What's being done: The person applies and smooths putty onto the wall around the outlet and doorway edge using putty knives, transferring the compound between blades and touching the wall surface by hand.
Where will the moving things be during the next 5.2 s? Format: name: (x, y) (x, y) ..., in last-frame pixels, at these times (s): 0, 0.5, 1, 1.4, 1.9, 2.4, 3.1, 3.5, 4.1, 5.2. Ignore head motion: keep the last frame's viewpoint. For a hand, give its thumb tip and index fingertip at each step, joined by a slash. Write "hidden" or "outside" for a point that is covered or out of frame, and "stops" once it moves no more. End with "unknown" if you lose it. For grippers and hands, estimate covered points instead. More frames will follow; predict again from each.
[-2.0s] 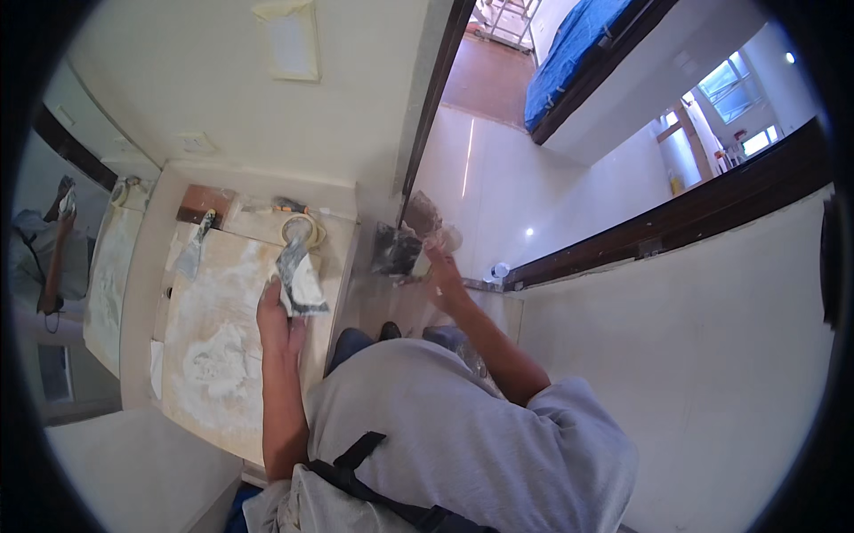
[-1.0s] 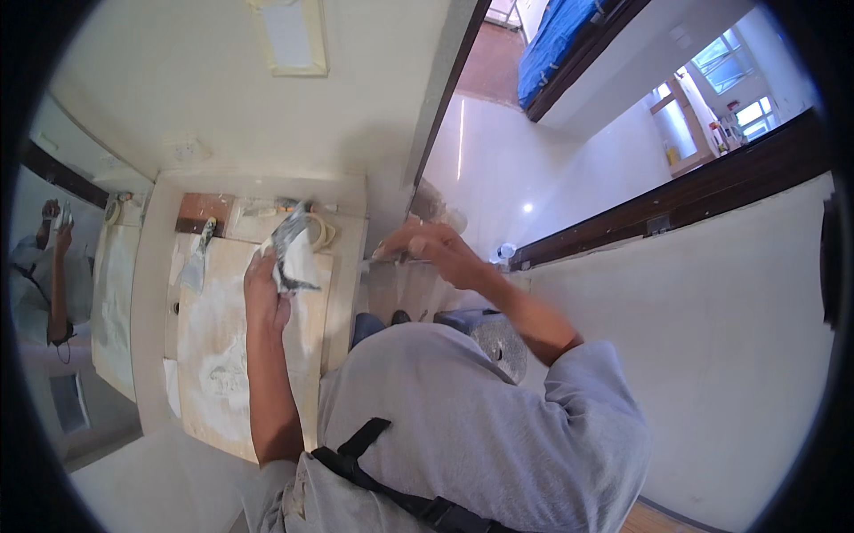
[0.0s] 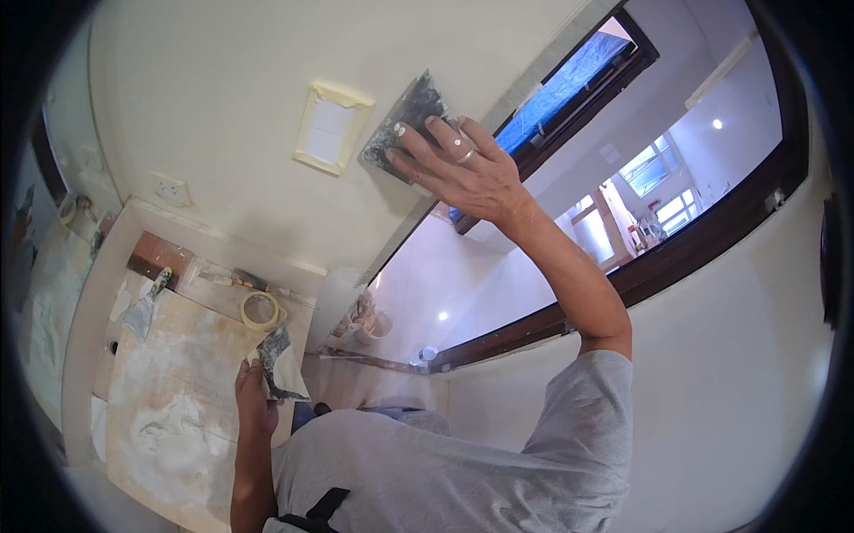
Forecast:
wide dark putty knife with cream grip: (408, 128) (391, 119) (416, 137) (407, 129) (387, 136) (441, 147) (388, 230) (436, 139) (368, 208) (360, 171)
right hand: (427, 163)/(396, 152) (414, 153)/(385, 142) (434, 171)/(412, 157) (426, 163)/(401, 150) (407, 170)/(383, 156) (451, 190)/(414, 164) (395, 253)/(378, 223) (437, 165)/(429, 123) (375, 245)/(356, 220) (383, 199)/(363, 195)

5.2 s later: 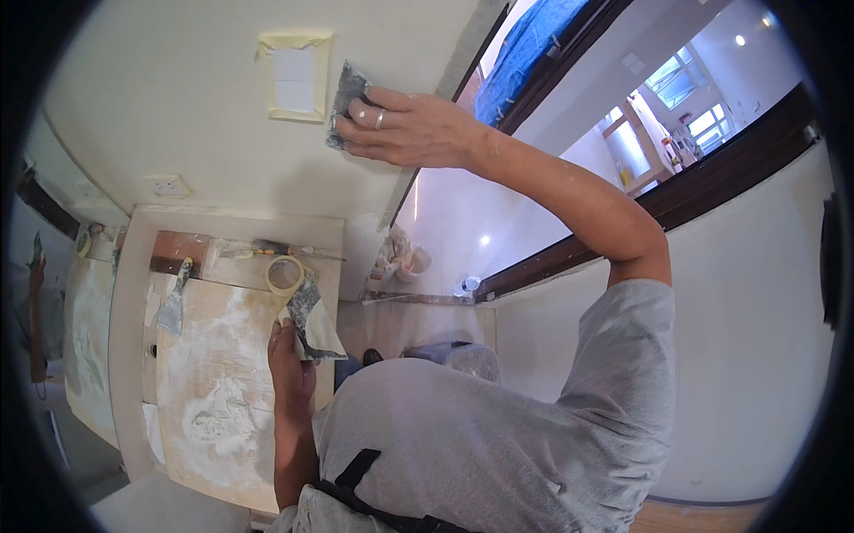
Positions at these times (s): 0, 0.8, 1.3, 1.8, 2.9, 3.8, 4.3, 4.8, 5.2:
wide putty knife loaded with white putty: (312, 321) (311, 319) (311, 321) (303, 327) (304, 325) (305, 322) (327, 291) (318, 288) (329, 295)
wide dark putty knife with cream grip: (350, 111) (373, 132) (412, 60) (371, 190) (422, 64) (350, 229) (378, 288) (394, 300) (378, 294)
left hand: (288, 319)/(294, 310) (287, 312)/(295, 302) (286, 320)/(293, 309) (279, 326)/(286, 314) (279, 324)/(286, 316) (281, 320)/(288, 307) (302, 291)/(308, 285) (289, 292)/(286, 279) (301, 296)/(301, 285)
right hand: (382, 135)/(359, 135) (394, 162)/(367, 147) (423, 79)/(407, 37) (377, 210)/(355, 187) (436, 99)/(411, 37) (370, 250)/(351, 221) (399, 305)/(367, 299) (406, 290)/(398, 292) (385, 290)/(386, 286)

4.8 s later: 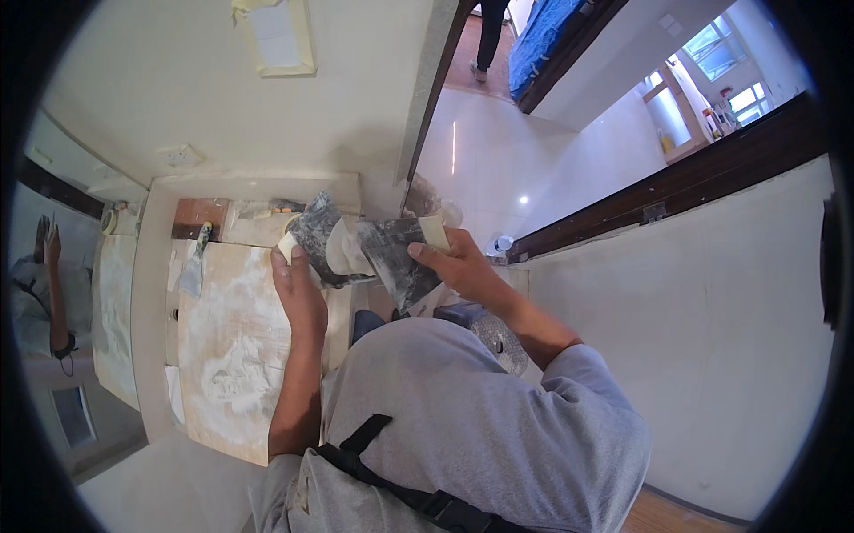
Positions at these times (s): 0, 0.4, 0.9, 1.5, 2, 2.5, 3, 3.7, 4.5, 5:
wide putty knife loaded with white putty: (327, 244) (335, 251) (306, 288) (305, 300) (301, 293) (303, 292) (308, 293) stops
wide dark putty knife with cream grip: (400, 256) (385, 250) (349, 188) (336, 165) (353, 170) (344, 166) (378, 161) (378, 137) (346, 170) (397, 100)
left hand: (296, 248)/(296, 236) (305, 253)/(307, 241) (281, 293)/(282, 282) (280, 306)/(284, 295) (276, 301)/(280, 289) (277, 298)/(282, 285) (282, 299)/(285, 286) stops
right hand: (412, 245)/(407, 248) (392, 245)/(395, 241) (375, 201)/(363, 186) (356, 171)/(347, 166) (369, 175)/(362, 171) (362, 169)/(350, 164) (389, 171)/(381, 161) (397, 147)/(391, 136) (366, 174)/(352, 167) (400, 113)/(402, 98)

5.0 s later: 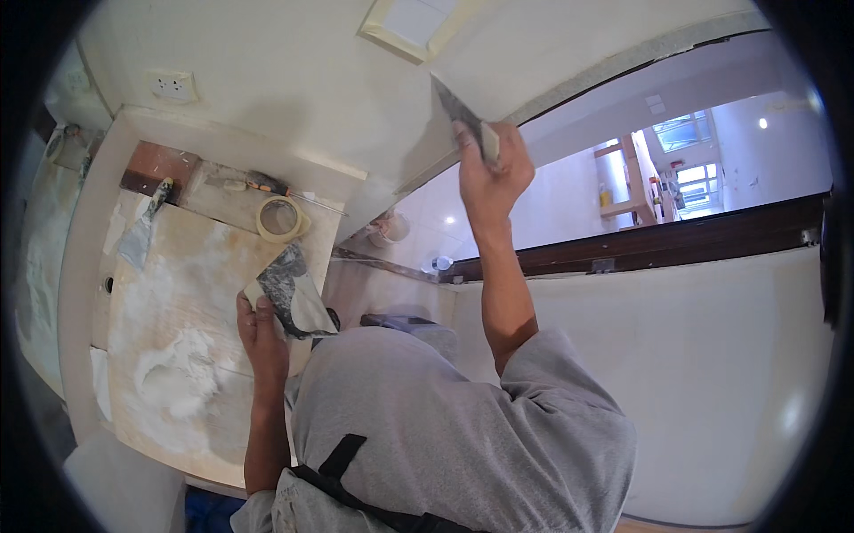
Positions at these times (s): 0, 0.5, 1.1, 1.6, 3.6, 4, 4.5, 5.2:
wide dark putty knife with cream grip: (466, 121) (380, 178) (488, 148) (385, 180) (384, 183) (353, 165) (462, 105) (363, 172)
right hand: (463, 135)/(472, 122) (392, 188)/(386, 176) (485, 154)/(493, 155) (395, 190)/(393, 182) (394, 191)/(389, 179) (366, 176)/(357, 166) (463, 117)/(475, 114) (376, 182)/(370, 173)

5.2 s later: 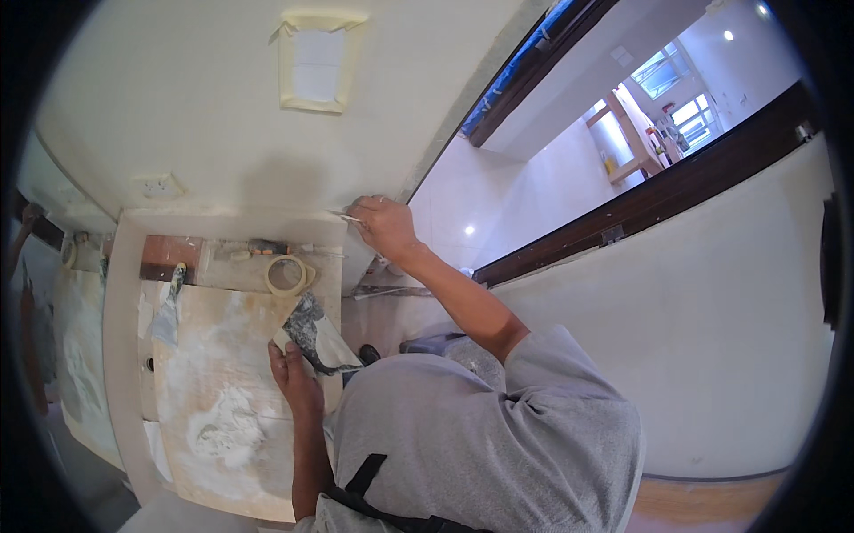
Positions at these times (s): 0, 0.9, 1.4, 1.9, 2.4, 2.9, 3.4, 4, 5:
wide putty knife loaded with white putty: (315, 336) (318, 335) (317, 334) (319, 332) (330, 321) (382, 298) (335, 304) (358, 329) (340, 336)
wide dark putty knife with cream grip: (347, 215) (539, 61) (366, 223) (393, 136) (586, 54) (411, 258) (496, 167) (328, 254) (311, 268)
left hand: (286, 343)/(284, 330) (292, 340)/(281, 325) (290, 339)/(280, 323) (289, 337)/(288, 322) (300, 319)/(301, 305) (354, 283)/(357, 266) (306, 299)/(313, 280) (323, 316)/(331, 290) (303, 321)/(312, 295)
right hand: (361, 220)/(353, 213) (518, 68)/(538, 67) (374, 230)/(373, 224) (412, 148)/(412, 134) (571, 46)/(578, 40) (411, 239)/(398, 244) (501, 170)/(502, 166) (345, 254)/(340, 244) (450, 116)/(449, 120)

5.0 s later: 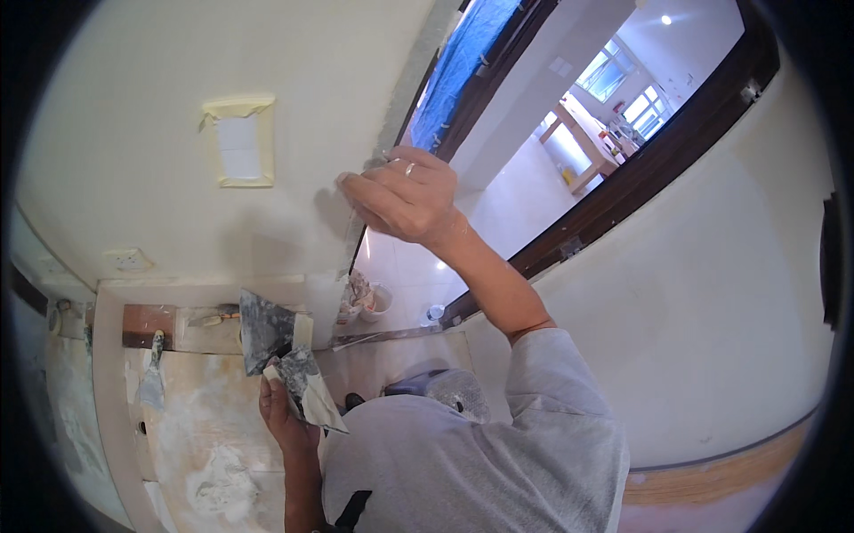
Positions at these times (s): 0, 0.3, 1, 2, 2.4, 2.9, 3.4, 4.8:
wide putty knife loaded with white putty: (307, 390) (303, 390) (307, 390) (298, 397) (289, 399) (296, 382) stops
wide dark putty knife with cream grip: (271, 330) (269, 333) (268, 332) (258, 340) (251, 345) (261, 339) stops
left hand: (271, 380)/(276, 355) (269, 380)/(275, 357) (269, 381)/(277, 360) (262, 391)/(266, 369) (256, 395)/(260, 372) (263, 376)/(267, 360) (269, 374)/(278, 361) (268, 374)/(278, 358)
right hand: (363, 176)/(360, 182) (388, 170)/(398, 184) (384, 185)/(393, 192) (352, 282)/(356, 283) (349, 316)/(348, 317) (347, 384)/(363, 386) (350, 381)/(357, 380) (336, 350)/(333, 350)

